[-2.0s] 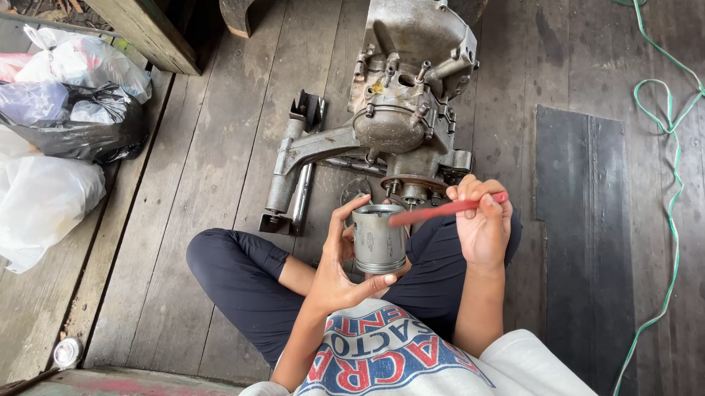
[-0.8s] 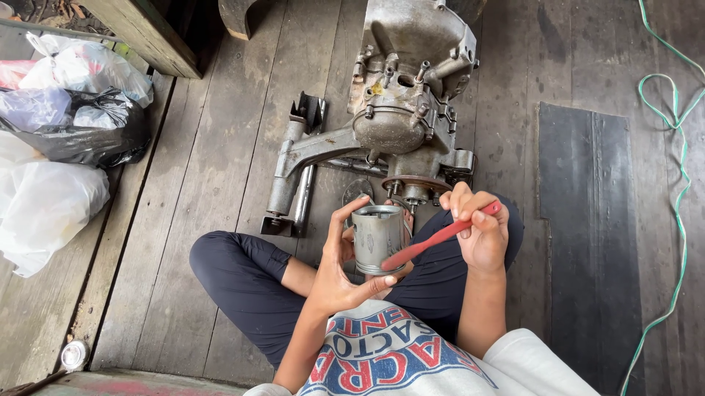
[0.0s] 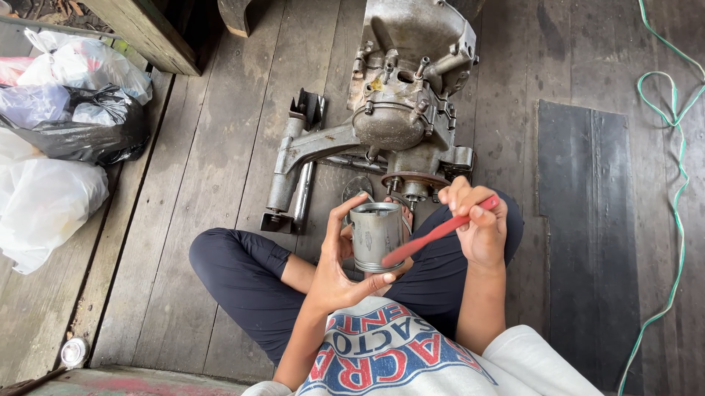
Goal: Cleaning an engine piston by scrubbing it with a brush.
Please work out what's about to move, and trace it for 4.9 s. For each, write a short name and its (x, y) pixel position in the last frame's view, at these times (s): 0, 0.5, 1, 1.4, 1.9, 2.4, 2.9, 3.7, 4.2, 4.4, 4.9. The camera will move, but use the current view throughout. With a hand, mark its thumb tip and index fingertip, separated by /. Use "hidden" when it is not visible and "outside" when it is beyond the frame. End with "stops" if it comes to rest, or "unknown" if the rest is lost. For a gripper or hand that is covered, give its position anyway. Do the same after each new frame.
red-handled wire brush: (439, 232) (443, 213) (442, 219) (442, 210) (438, 227) (442, 202) (435, 228) (456, 206) (442, 229) (435, 238) (444, 201)
right hand: (471, 205)/(461, 217) (479, 194)/(469, 206) (476, 198)/(465, 209) (477, 190)/(465, 203) (469, 203)/(457, 214) (477, 186)/(467, 197) (466, 201)/(456, 213) (493, 193)/(479, 203) (476, 204)/(463, 214) (465, 210)/(454, 219) (482, 184)/(471, 196)

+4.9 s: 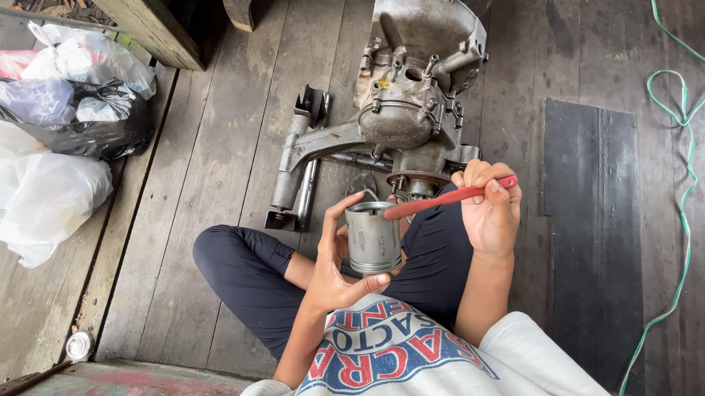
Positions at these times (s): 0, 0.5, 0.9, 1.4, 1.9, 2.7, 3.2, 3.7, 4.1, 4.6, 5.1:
red-handled wire brush: (451, 197) (439, 232) (438, 205) (441, 224) (436, 238) (442, 232) (449, 213) (439, 241) (445, 224) (443, 233) (449, 209)
right hand: (490, 180)/(478, 192) (473, 214)/(465, 222) (469, 201)/(464, 203) (470, 219)/(467, 213) (457, 229)/(461, 222) (464, 224)/(466, 219) (471, 207)/(473, 209) (456, 230)/(461, 226) (464, 213)/(468, 213) (465, 221)/(467, 219) (475, 198)/(477, 203)

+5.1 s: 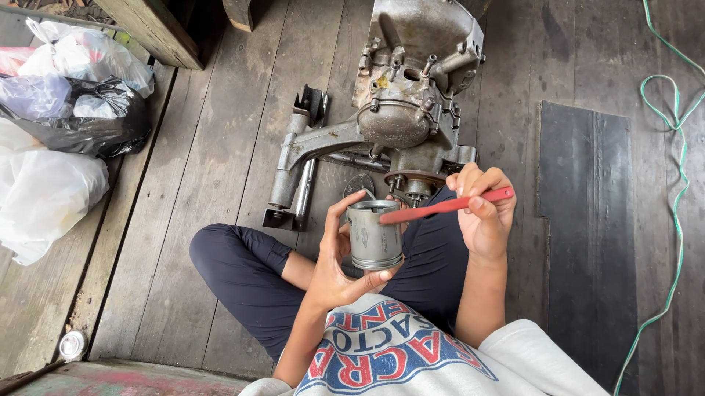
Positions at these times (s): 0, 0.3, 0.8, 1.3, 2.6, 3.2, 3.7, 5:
gray metal engine piston: (376, 234) (374, 234) (379, 233) (389, 225) (437, 138) (437, 157) (443, 179) (427, 173)
red-handled wire brush: (446, 207) (445, 209) (438, 237) (461, 204) (511, 191) (483, 203) (461, 204) (481, 207)
left hand: (394, 276)/(362, 190) (393, 275)/(360, 191) (401, 274)/(370, 187) (408, 267)/(378, 181) (412, 182)/(452, 103) (428, 209)/(441, 129) (443, 232)/(457, 149) (450, 221)/(421, 138)
right hand: (471, 196)/(473, 201) (470, 197)/(472, 201) (458, 225)/(463, 222) (485, 197)/(487, 201) (555, 187)/(552, 192) (513, 201)/(524, 202) (476, 209)/(486, 200) (512, 197)/(507, 202)

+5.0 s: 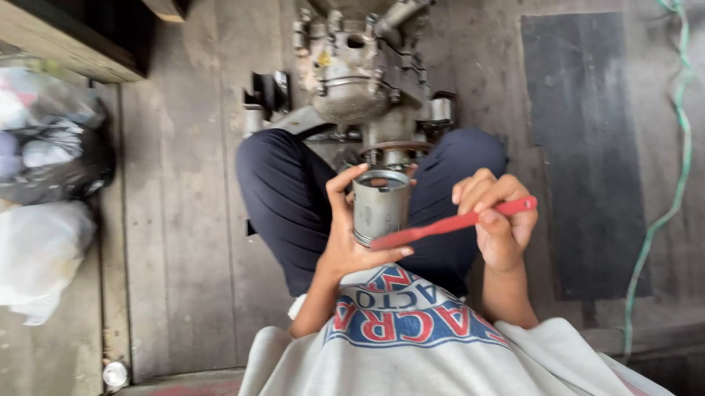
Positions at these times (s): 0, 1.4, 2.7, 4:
gray metal engine piston: (381, 208) (408, 182) (411, 191) (376, 185)
red-handled wire brush: (453, 223) (479, 165) (472, 170) (443, 158)
left hand: (417, 256)/(366, 168) (435, 233)/(402, 142) (444, 243)/(402, 149) (416, 215)/(367, 152)
right hand: (483, 209)/(481, 211) (511, 150)/(507, 157) (506, 149)/(495, 151) (475, 148)/(469, 157)

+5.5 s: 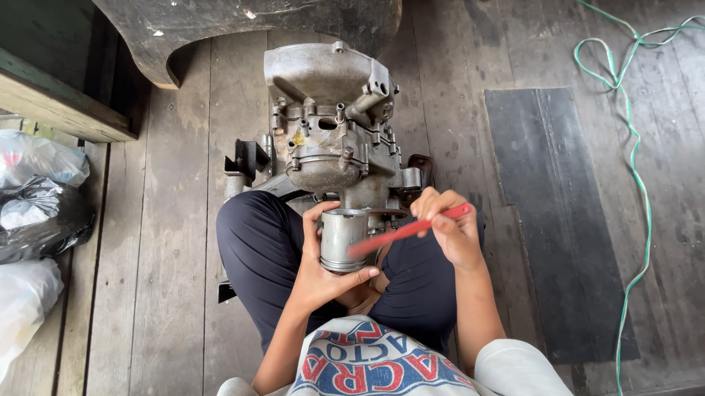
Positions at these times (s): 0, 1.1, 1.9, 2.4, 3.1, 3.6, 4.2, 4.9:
red-handled wire brush: (411, 230) (411, 215) (402, 242) (409, 225) (401, 233) (415, 215) (399, 246) (400, 249)
right hand: (432, 217)/(430, 223) (434, 202)/(427, 211) (417, 230)/(416, 235) (430, 214)/(424, 221) (422, 222)/(417, 226) (441, 208)/(433, 214) (407, 247)/(417, 240) (408, 248)/(418, 244)

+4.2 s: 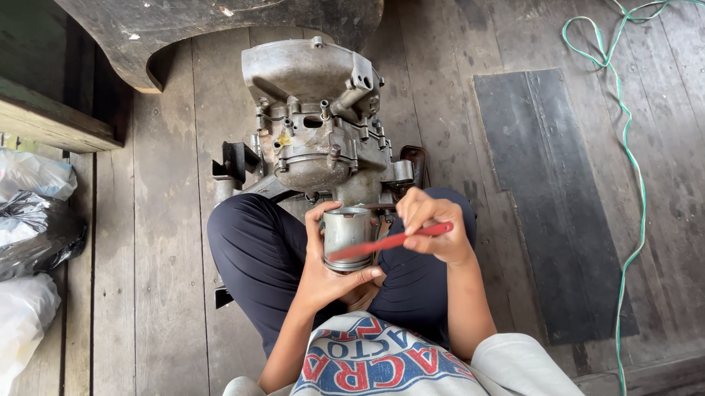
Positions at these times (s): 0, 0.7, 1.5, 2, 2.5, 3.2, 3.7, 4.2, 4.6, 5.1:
red-handled wire brush: (391, 242) (392, 245) (399, 218) (391, 246) (397, 226) (393, 246) (402, 224) (393, 251) (397, 232) (394, 248)
right hand: (399, 242)/(409, 235) (401, 243)/(410, 239) (411, 215)/(420, 217) (401, 241)/(409, 238) (411, 221)/(419, 222) (404, 239)/(411, 239) (415, 221)/(424, 222) (402, 247)/(412, 243) (409, 227)/(418, 227) (405, 242)/(414, 240)

